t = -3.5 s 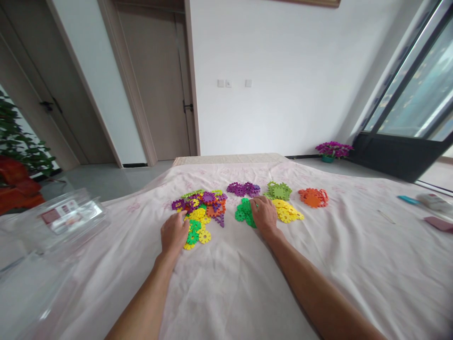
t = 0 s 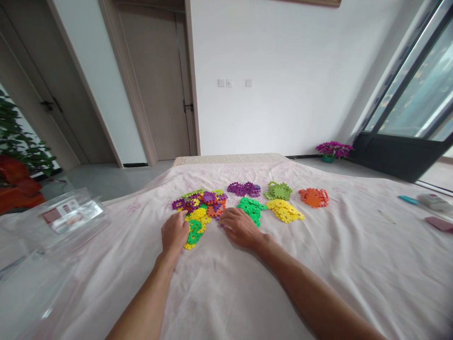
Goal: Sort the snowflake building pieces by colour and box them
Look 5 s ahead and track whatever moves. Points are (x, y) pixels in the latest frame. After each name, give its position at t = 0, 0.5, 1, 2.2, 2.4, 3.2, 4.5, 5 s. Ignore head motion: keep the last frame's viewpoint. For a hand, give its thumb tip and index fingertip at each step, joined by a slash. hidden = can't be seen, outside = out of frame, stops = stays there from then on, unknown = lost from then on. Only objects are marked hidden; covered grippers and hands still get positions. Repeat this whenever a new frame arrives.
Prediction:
yellow snowflake piece: hidden (206, 219) (212, 228) (294, 202) hidden hidden hidden hidden
left hand: (184, 221)/(187, 211) (195, 221)/(195, 212) (206, 228)/(206, 225) (194, 220)/(198, 220) stops
right hand: (227, 228)/(219, 225) (214, 236)/(209, 233) (215, 236)/(209, 225) (294, 200)/(292, 200) (277, 201)/(276, 197) (268, 197)/(269, 200) (267, 202)/(265, 198) (214, 234)/(218, 231)

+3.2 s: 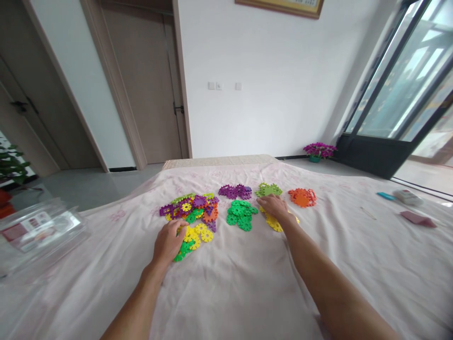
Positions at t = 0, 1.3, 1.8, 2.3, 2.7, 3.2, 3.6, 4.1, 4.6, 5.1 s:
yellow snowflake piece: (207, 236) (207, 236) (205, 232) (247, 204) (278, 202) hidden hidden hidden hidden hidden
yellow snowflake piece: (201, 229) (201, 229) (201, 229) (201, 229) (201, 229) (201, 229) (205, 238) (217, 230) hidden hidden
right hand: (258, 199)/(259, 201) (257, 204)/(255, 200) (203, 240)/(208, 236) (248, 202)/(246, 199) (277, 201)/(274, 196) (218, 232)/(208, 226) (206, 244)/(201, 237) (218, 226)/(215, 226) (277, 199)/(273, 198) (230, 217)/(224, 216)

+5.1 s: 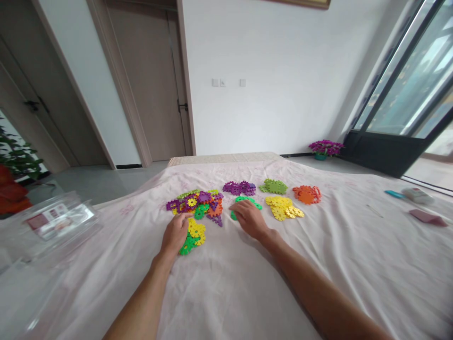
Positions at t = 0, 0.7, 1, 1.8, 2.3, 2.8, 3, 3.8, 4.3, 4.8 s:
yellow snowflake piece: (200, 239) (205, 239) (212, 233) (281, 198) hidden hidden hidden hidden hidden hidden
yellow snowflake piece: hidden hidden hidden hidden (209, 236) (208, 236) (218, 223) (286, 198) hidden hidden
left hand: (186, 220)/(193, 216) (186, 221)/(194, 217) (186, 222)/(193, 218) (187, 218)/(192, 214) (186, 211)/(192, 205) (190, 214)/(192, 211) (190, 216)/(193, 212) stops
right hand: (235, 212)/(229, 211) (206, 248)/(203, 237) (214, 232)/(210, 233) (280, 196)/(276, 191) (224, 224)/(214, 219) (210, 240)/(205, 239) (221, 221)/(216, 221) (286, 198)/(282, 193) (238, 215)/(230, 216) (210, 251)/(204, 242)

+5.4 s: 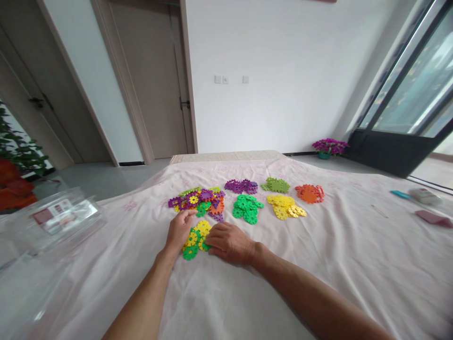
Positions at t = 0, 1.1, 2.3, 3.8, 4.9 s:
green snowflake piece: (207, 245) (242, 201) hidden hidden hidden
green snowflake piece: (190, 253) (190, 253) (207, 246) (250, 201) hidden
yellow snowflake piece: hidden (209, 243) (209, 243) (209, 243) (225, 219)
right hand: (209, 251)/(206, 246) (242, 208)/(236, 204) (210, 247)/(205, 247) (254, 201)/(249, 198) (229, 216)/(225, 217)

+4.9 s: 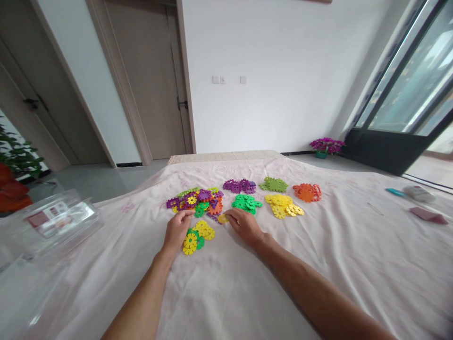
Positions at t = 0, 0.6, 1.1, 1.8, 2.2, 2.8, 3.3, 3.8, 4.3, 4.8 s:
yellow snowflake piece: (223, 219) (284, 197) hidden hidden hidden hidden hidden hidden hidden hidden
purple snowflake piece: (215, 218) (215, 218) (215, 218) (215, 218) (218, 221) (235, 197) (248, 189) hidden hidden hidden
purple snowflake piece: hidden hidden hidden hidden hidden hidden (216, 197) (216, 197) (214, 211) (225, 205)
orange snowflake piece: hidden hidden hidden hidden hidden (214, 209) (214, 209) (214, 209) (213, 214) (218, 218)
right hand: (227, 216)/(223, 217) (285, 195)/(283, 192) (263, 198)/(255, 194) (223, 227)/(219, 226) (218, 229)/(220, 223) (243, 196)/(240, 201) (254, 193)/(249, 187) (216, 217)/(211, 204) (213, 220)/(211, 213) (232, 198)/(231, 205)

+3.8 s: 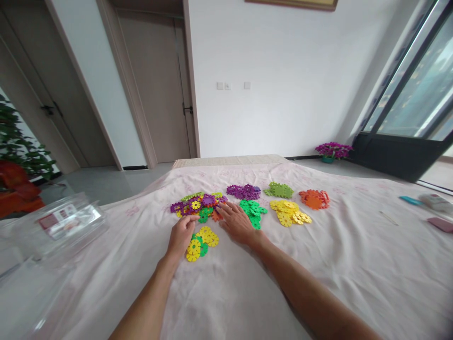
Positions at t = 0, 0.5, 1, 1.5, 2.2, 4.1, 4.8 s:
purple snowflake piece: (219, 204) (218, 216) (230, 211) (243, 194) hidden hidden hidden
orange snowflake piece: (217, 216) (217, 220) (222, 224) (222, 224) (220, 225) (315, 207) (312, 208)
right hand: (220, 222)/(215, 209) (217, 226)/(215, 218) (236, 204)/(235, 211) (243, 205)/(239, 198) (218, 231)/(222, 226) (316, 213)/(321, 204) (220, 226)/(215, 218)

